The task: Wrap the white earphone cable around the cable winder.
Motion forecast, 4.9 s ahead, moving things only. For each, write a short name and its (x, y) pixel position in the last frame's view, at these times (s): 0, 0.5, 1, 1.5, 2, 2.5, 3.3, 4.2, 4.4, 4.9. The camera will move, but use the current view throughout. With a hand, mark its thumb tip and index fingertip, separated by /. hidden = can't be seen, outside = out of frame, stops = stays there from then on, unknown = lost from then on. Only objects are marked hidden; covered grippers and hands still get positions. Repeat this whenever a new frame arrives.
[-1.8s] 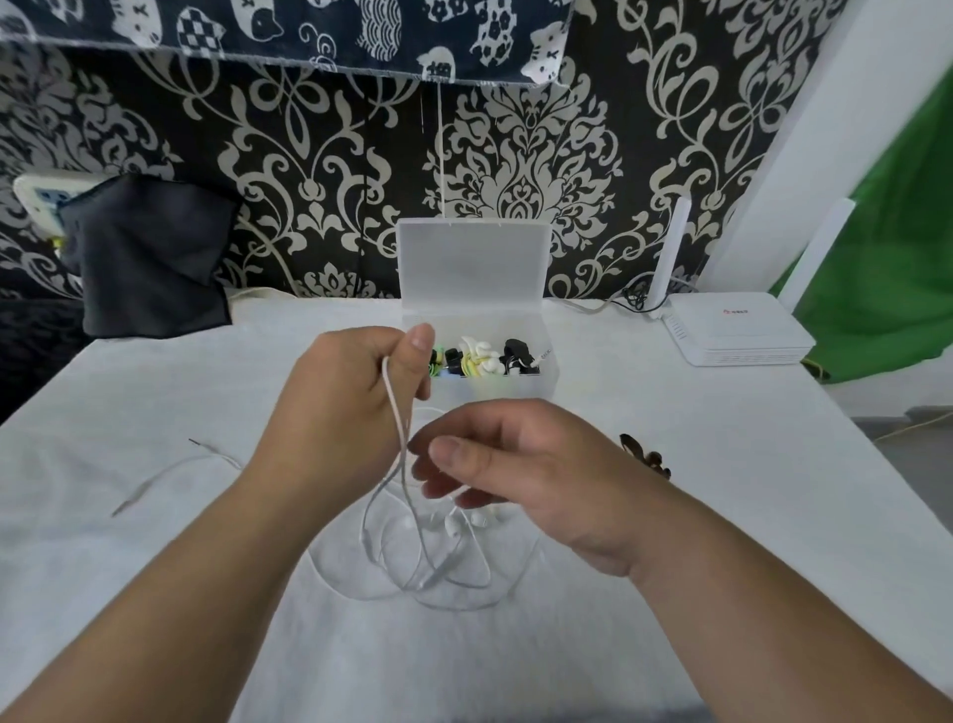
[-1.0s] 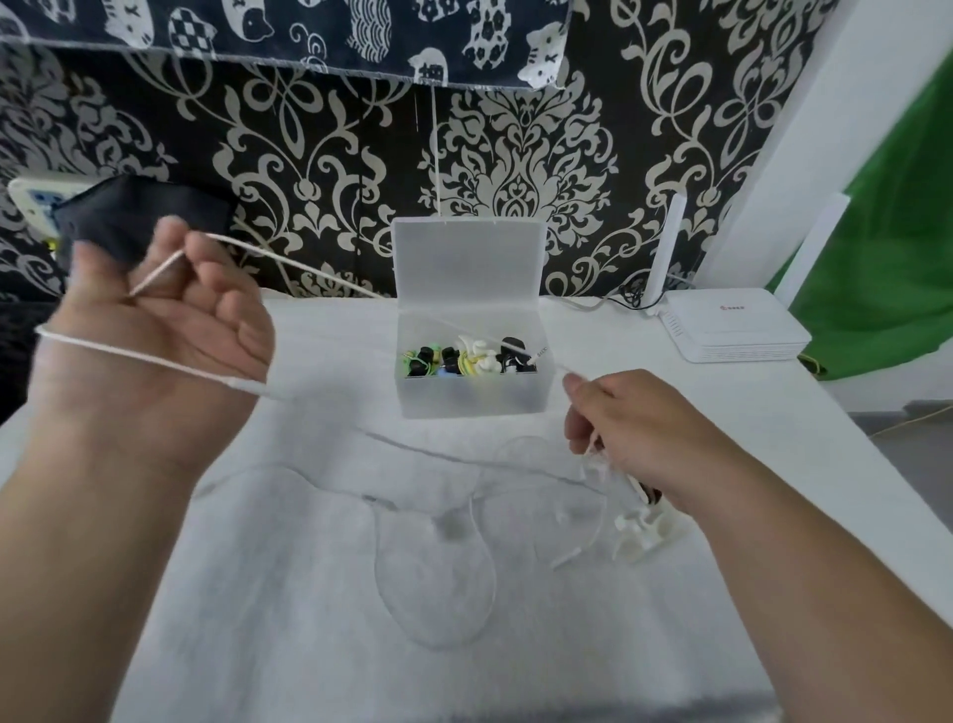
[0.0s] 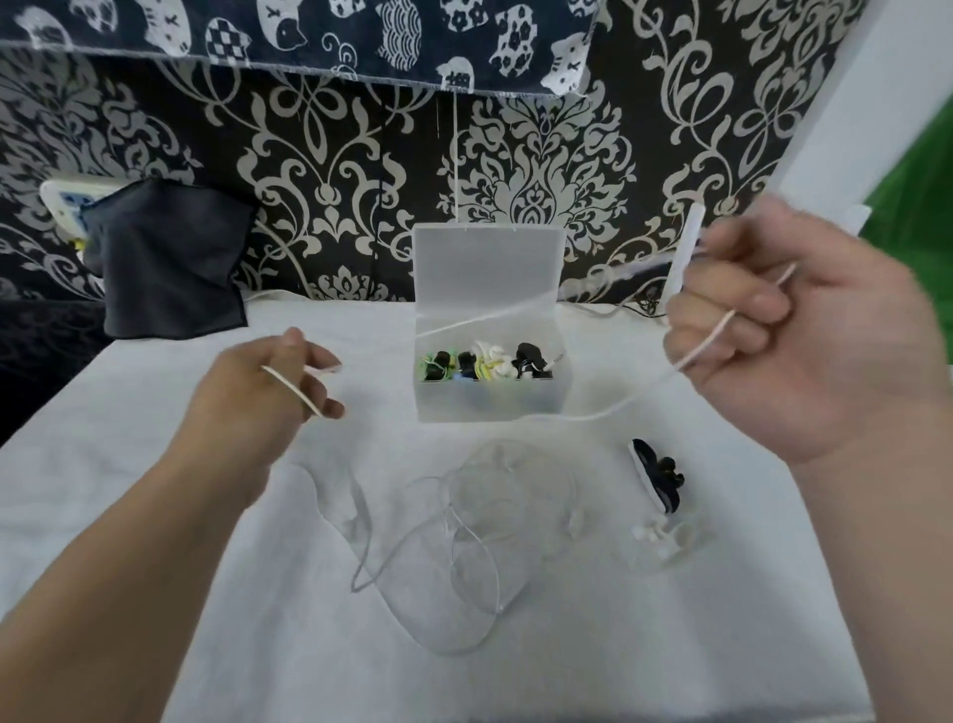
white wired earphones: (581, 350) (480, 461) (657, 417) (599, 427) (677, 408) (718, 452) (702, 458) (487, 458) (527, 476) (536, 438)
white cable winder: (658, 540) (658, 540) (658, 540) (658, 540) (658, 540) (658, 540) (679, 534) (477, 385) (475, 383) (503, 409)
left hand: (296, 324)/(337, 366) (455, 451)/(526, 436) (391, 362)/(403, 401) (474, 390)/(455, 434) (399, 355)/(416, 404) (545, 531)/(545, 562) (661, 551)/(657, 531) (462, 392)/(478, 365) (489, 419)/(488, 368) (503, 426)/(500, 385)
right hand: (734, 208)/(710, 249) (548, 432)/(504, 302) (749, 288)/(726, 311) (566, 354)/(566, 382) (720, 298)/(712, 310) (751, 306)/(739, 328) (724, 380)/(728, 424) (480, 424)/(474, 444) (484, 384)/(483, 412) (562, 331)/(553, 354)

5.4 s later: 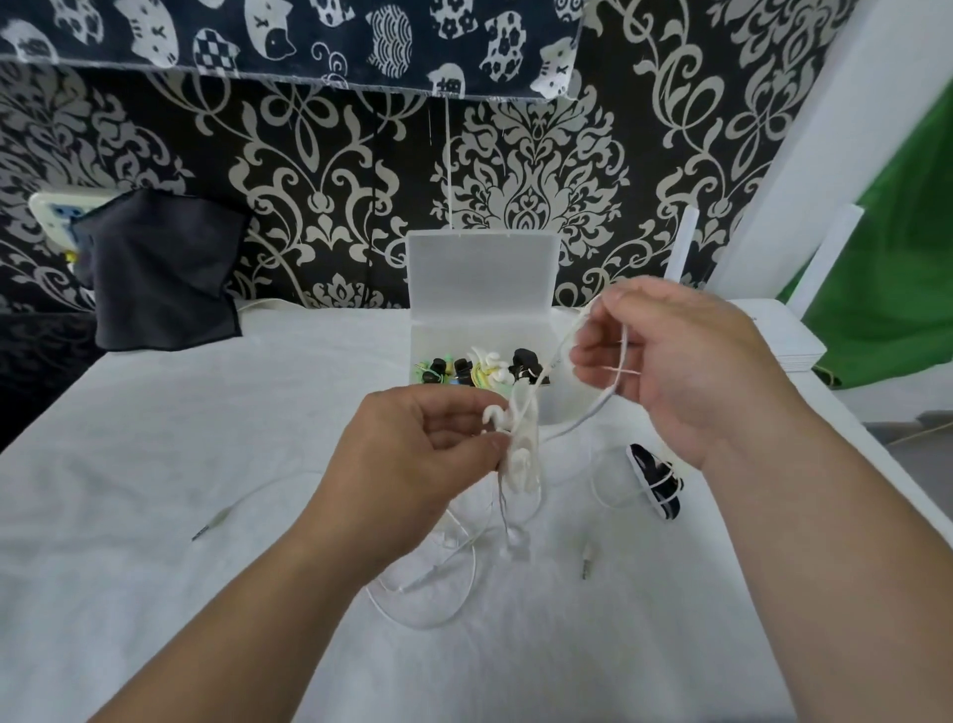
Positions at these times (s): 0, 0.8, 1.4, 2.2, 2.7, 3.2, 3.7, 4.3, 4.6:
white wired earphones: (558, 429) (537, 460) (543, 427) (459, 417) (497, 399) (520, 416) (469, 413) (500, 411) (467, 415)
white cable winder: (515, 435) (502, 442) (509, 444) (453, 379) (476, 408) (516, 405) (462, 398) (494, 395) (460, 389)
left hand: (503, 442)/(509, 412) (480, 441)/(493, 436) (494, 442)/(512, 429) (439, 374)/(450, 361) (460, 408)/(482, 388) (514, 410)/(515, 387) (452, 400)/(462, 374) (485, 404)/(489, 377) (449, 393)/(454, 367)
right hand: (600, 301)/(590, 316) (510, 400)/(501, 358) (555, 362)/(554, 390) (460, 446)/(449, 500) (522, 358)/(517, 403) (531, 386)/(530, 417) (479, 414)/(470, 456) (493, 430)/(493, 477) (473, 460)/(464, 505)

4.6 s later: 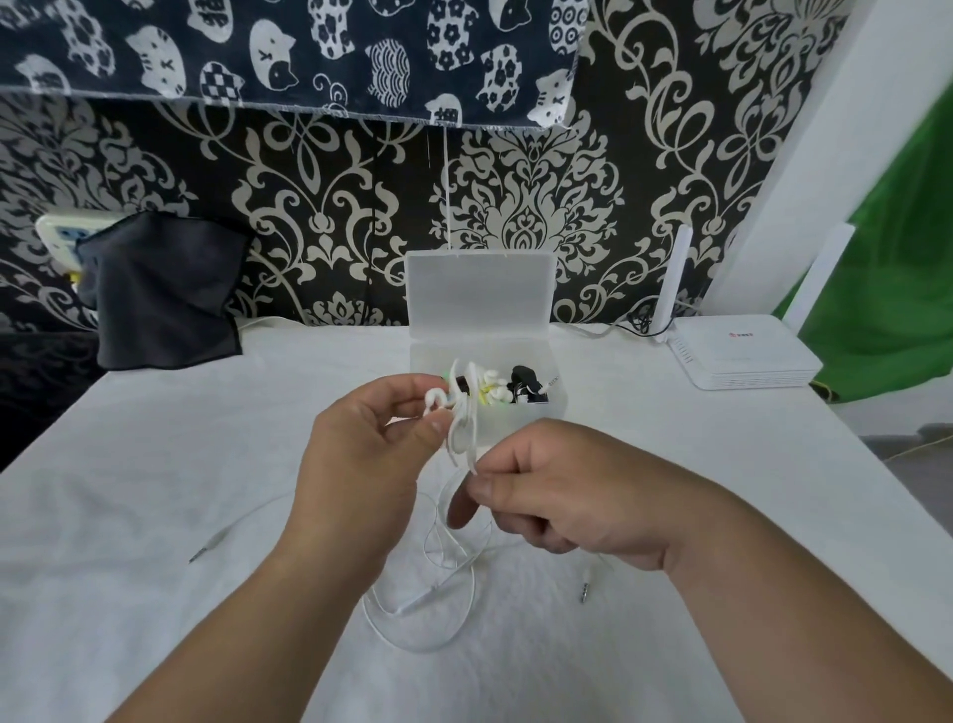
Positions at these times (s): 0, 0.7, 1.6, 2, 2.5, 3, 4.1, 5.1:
white wired earphones: (465, 435) (530, 432) (471, 416) (478, 416) (521, 424) (464, 419) (517, 440) (477, 430)
white cable winder: (457, 410) (518, 439) (464, 399) (460, 414) (509, 431) (458, 405) (505, 456) (469, 433)
left hand: (447, 413)/(452, 388) (500, 444)/(520, 426) (448, 404)/(458, 385) (449, 421)/(464, 396) (495, 439)/(511, 419) (446, 412)/(451, 386) (490, 455)/(511, 441) (460, 430)/(475, 406)
right hand: (470, 480)/(461, 526) (553, 373)/(554, 411) (458, 488)/(457, 514) (521, 390)/(520, 433) (540, 376)/(530, 408) (455, 462)/(440, 508) (526, 390)/(532, 417) (495, 432)/(497, 475)

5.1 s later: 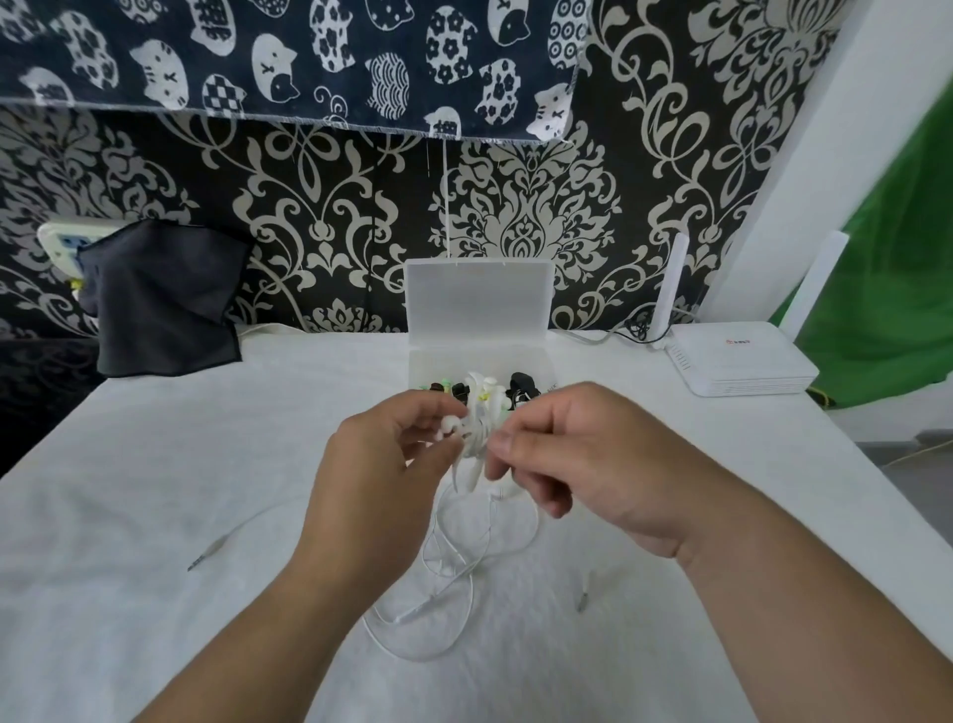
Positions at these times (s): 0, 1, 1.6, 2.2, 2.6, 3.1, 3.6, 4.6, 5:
white wired earphones: (475, 438) (518, 453) (405, 400) (400, 371) (439, 391) (446, 404) (467, 413) (512, 445) (523, 446)
white cable winder: (468, 441) (512, 448) (386, 370) (388, 359) (426, 367) (437, 387) (460, 401) (500, 455) (515, 443)
left hand: (459, 438)/(474, 414) (512, 456)/(514, 432) (375, 374)/(383, 358) (377, 362)/(382, 345) (422, 373)/(425, 351) (421, 395)/(429, 373) (450, 410)/(458, 391) (483, 451)/(503, 436) (502, 443)/(515, 421)
right hand: (493, 440)/(494, 483) (547, 386)/(536, 423) (502, 513)/(467, 526) (639, 442)/(593, 419) (455, 476)/(437, 459) (465, 452)/(454, 506) (480, 460)/(478, 510) (537, 377)/(536, 428) (526, 402)/(520, 444)

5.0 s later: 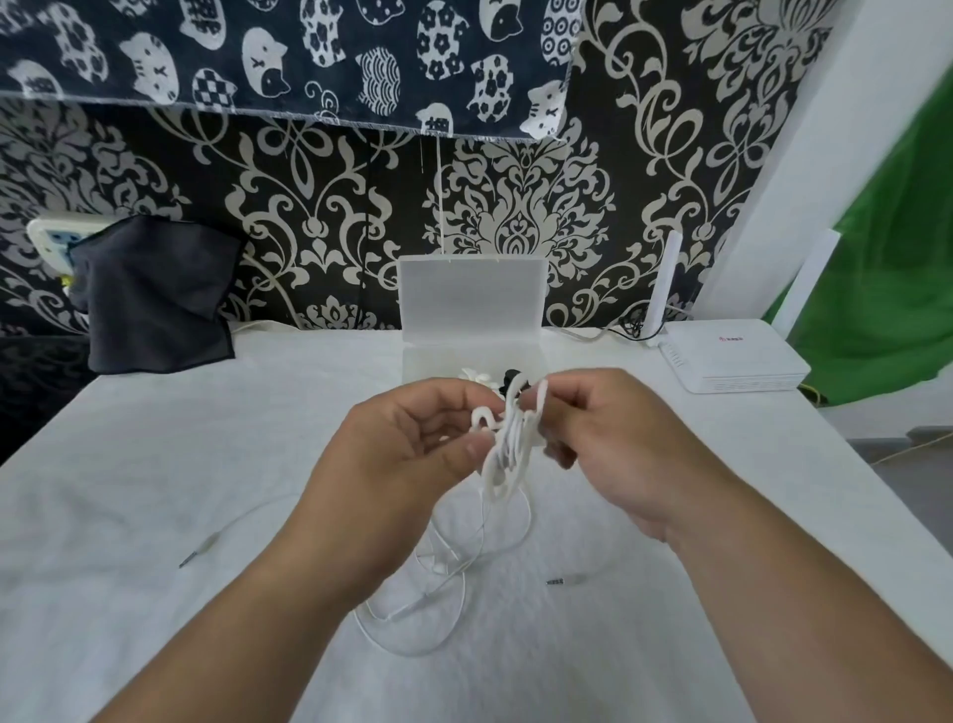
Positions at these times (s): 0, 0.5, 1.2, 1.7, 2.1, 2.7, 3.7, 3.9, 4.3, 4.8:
white wired earphones: (514, 441) (436, 391) (395, 379) (446, 389) (451, 393) (517, 438) (495, 432) (509, 447) (487, 416) (450, 409)
white cable winder: (506, 438) (419, 367) (362, 361) (434, 369) (444, 381) (509, 440) (485, 441) (499, 455) (482, 407) (444, 396)
left hand: (493, 438)/(506, 416) (411, 373)/(420, 351) (351, 363)/(354, 351) (422, 379)/(427, 364) (433, 395)/(440, 376) (494, 444)/(510, 428) (466, 440)/(486, 419) (487, 454)/(505, 433) (473, 416)/(481, 389) (428, 400)/(439, 378)
right hand: (517, 397)/(511, 439) (471, 491)/(459, 489) (572, 388)/(545, 392) (459, 473)/(436, 466) (456, 432)/(439, 489) (541, 377)/(538, 410) (530, 388)/(526, 429) (546, 371)/(550, 402) (482, 434)/(476, 478) (473, 460)/(470, 510)

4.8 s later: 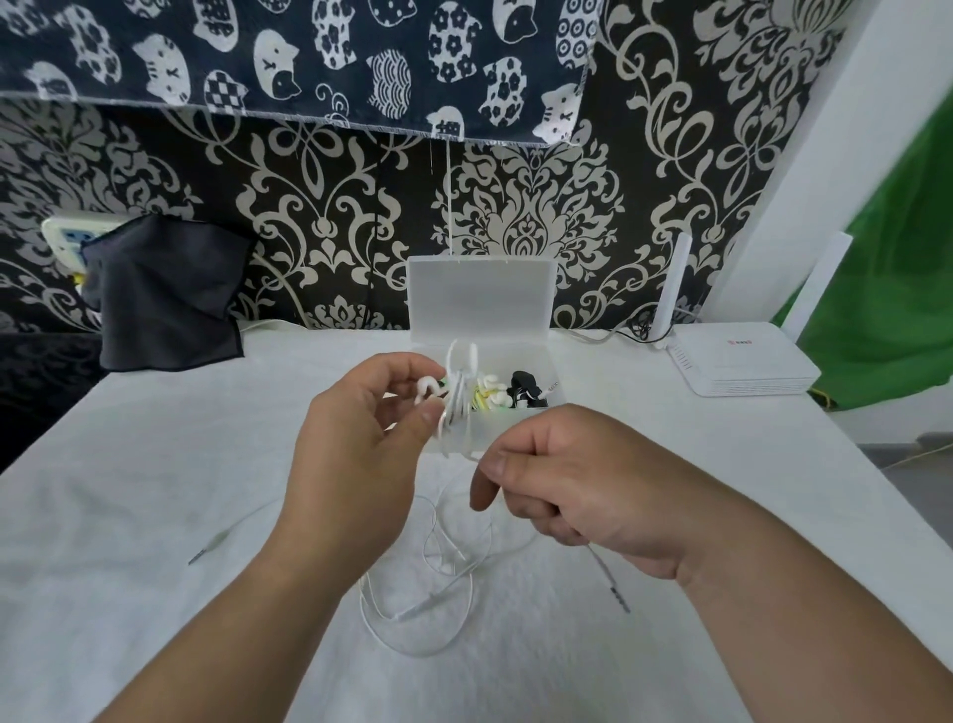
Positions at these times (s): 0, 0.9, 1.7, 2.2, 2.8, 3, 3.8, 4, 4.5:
white wired earphones: (460, 410) (521, 454) (515, 471) (507, 417) (498, 411) (503, 415) (506, 416) (503, 420) (521, 439)
white cable winder: (454, 397) (506, 463) (509, 469) (493, 415) (485, 404) (492, 411) (496, 405) (491, 412) (500, 445)
left hand: (438, 400)/(450, 379) (491, 457)/(519, 454) (487, 466)/(523, 445) (516, 419)/(499, 397) (471, 425)/(467, 408) (486, 427)/(481, 410) (488, 434)/(477, 407) (489, 436)/(482, 415) (512, 456)/(516, 443)
right hand: (483, 461)/(480, 511) (538, 400)/(556, 432) (502, 409)/(505, 438) (519, 376)/(515, 410) (536, 368)/(545, 414) (538, 362)/(543, 403) (536, 370)/(546, 405) (538, 364)/(557, 408) (533, 384)/(544, 403)

